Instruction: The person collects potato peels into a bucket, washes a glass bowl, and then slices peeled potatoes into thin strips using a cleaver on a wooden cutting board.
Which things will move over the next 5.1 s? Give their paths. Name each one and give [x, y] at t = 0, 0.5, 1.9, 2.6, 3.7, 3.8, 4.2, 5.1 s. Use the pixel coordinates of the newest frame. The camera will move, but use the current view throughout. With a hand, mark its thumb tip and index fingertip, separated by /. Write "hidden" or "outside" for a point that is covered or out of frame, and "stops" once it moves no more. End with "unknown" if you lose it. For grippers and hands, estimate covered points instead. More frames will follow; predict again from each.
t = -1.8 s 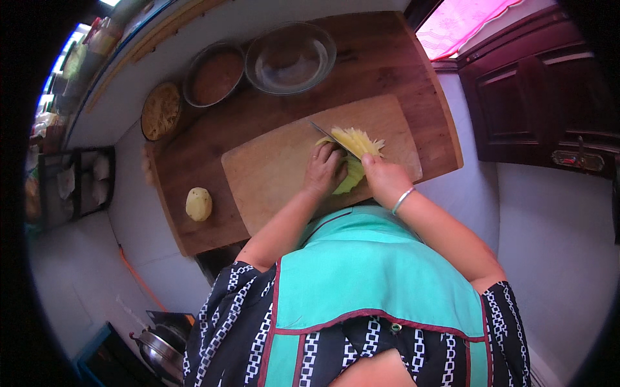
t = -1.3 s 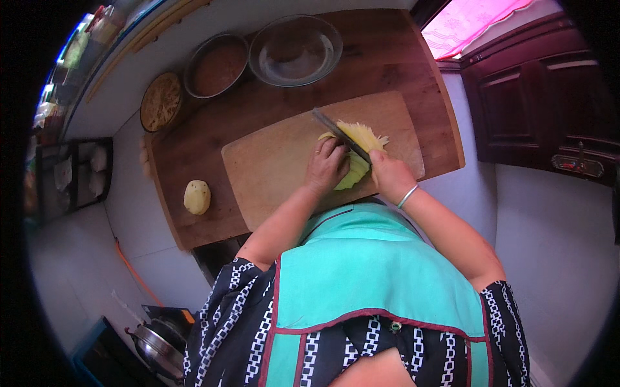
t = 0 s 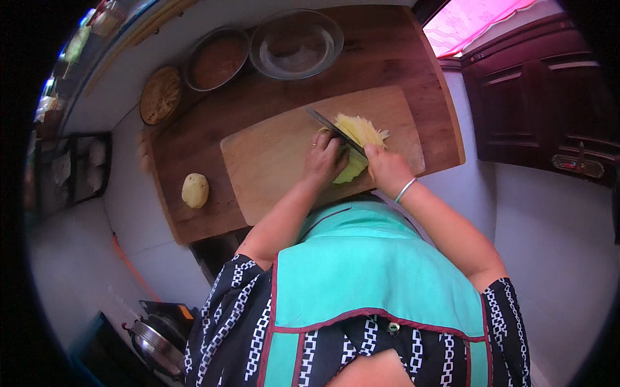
steel cleaver with wooden handle: [339, 134] [336, 132] [344, 133] [334, 136] [334, 140] [332, 141] stops
left hand: [345, 155]/[342, 142] [334, 177]/[342, 158] stops

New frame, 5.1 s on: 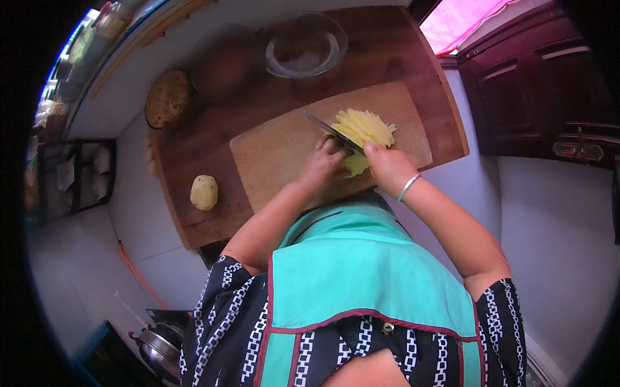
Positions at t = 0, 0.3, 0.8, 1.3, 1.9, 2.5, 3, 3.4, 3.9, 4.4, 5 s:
left hand: [346, 172]/[351, 151] [344, 171]/[349, 152] [337, 170]/[341, 151] [342, 171]/[344, 151] [342, 169]/[344, 150] [341, 169]/[344, 151] [341, 171]/[343, 151] [341, 170]/[343, 151] [342, 171]/[340, 152] stops

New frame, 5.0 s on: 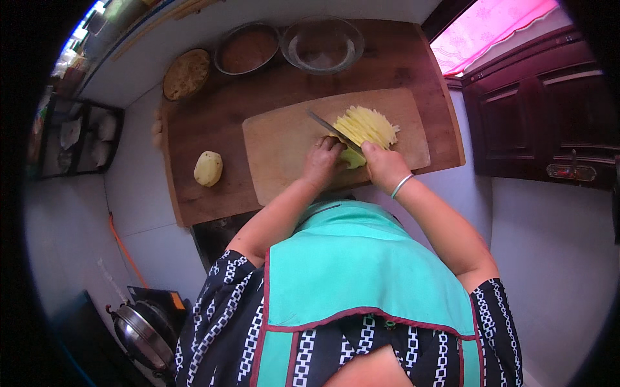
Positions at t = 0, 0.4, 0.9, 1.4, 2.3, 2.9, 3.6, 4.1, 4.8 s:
left hand: [345, 162]/[342, 144] [344, 162]/[342, 144] [344, 164]/[339, 148] [343, 167]/[342, 156] [342, 167]/[345, 157] [341, 165]/[344, 156] stops

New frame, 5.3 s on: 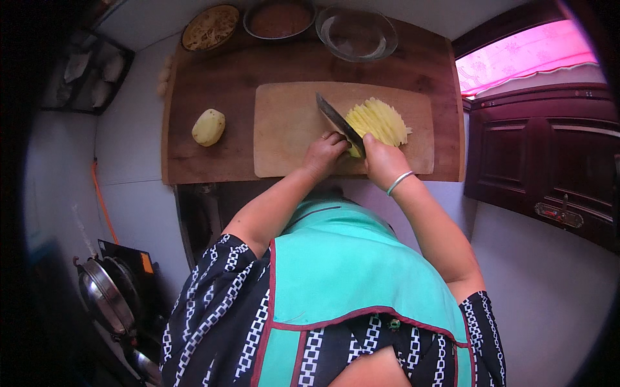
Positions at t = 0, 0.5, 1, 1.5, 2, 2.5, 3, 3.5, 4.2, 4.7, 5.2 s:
steel cleaver with wooden handle: [341, 124] [342, 125] [343, 124] [340, 125] [340, 127] [339, 127] [339, 127] [337, 124] [345, 118] [389, 106] [390, 126]
pile of sliced potato strips: [376, 124] [376, 123] [378, 124] [374, 122] [376, 125] [376, 124] [376, 124] [376, 124] [385, 135] stops
left hand: [345, 154]/[349, 145] [345, 155]/[348, 148] [345, 154]/[347, 149] [344, 155]/[346, 146] [342, 154]/[346, 145] [337, 153]/[341, 145] [335, 151]/[340, 145] [335, 152]/[339, 145] [344, 154]/[349, 147] [338, 111]/[353, 106] [346, 109]/[384, 98]
right hand: [371, 155]/[370, 148] [372, 155]/[372, 149] [369, 154]/[370, 147] [369, 156]/[369, 146] [368, 157]/[368, 149] [367, 156]/[367, 146] [366, 158]/[367, 151] [364, 155]/[365, 147] [364, 150]/[371, 141] [404, 120]/[397, 127] [408, 136]/[401, 145]

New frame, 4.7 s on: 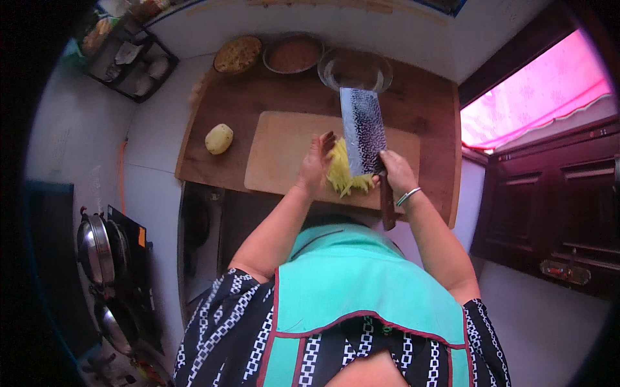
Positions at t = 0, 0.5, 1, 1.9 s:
steel cleaver with wooden handle: [365, 137] [366, 158] [399, 176] [353, 167]
pile of sliced potato strips: [344, 169] [344, 169] [344, 169] [342, 112]
left hand: [314, 138]/[333, 137] [316, 135]/[356, 128] [343, 132]/[346, 136] [355, 153]/[361, 127]
right hand: [379, 152]/[373, 159] [385, 170]/[378, 179] [410, 195]/[405, 203] [343, 172]/[345, 180]

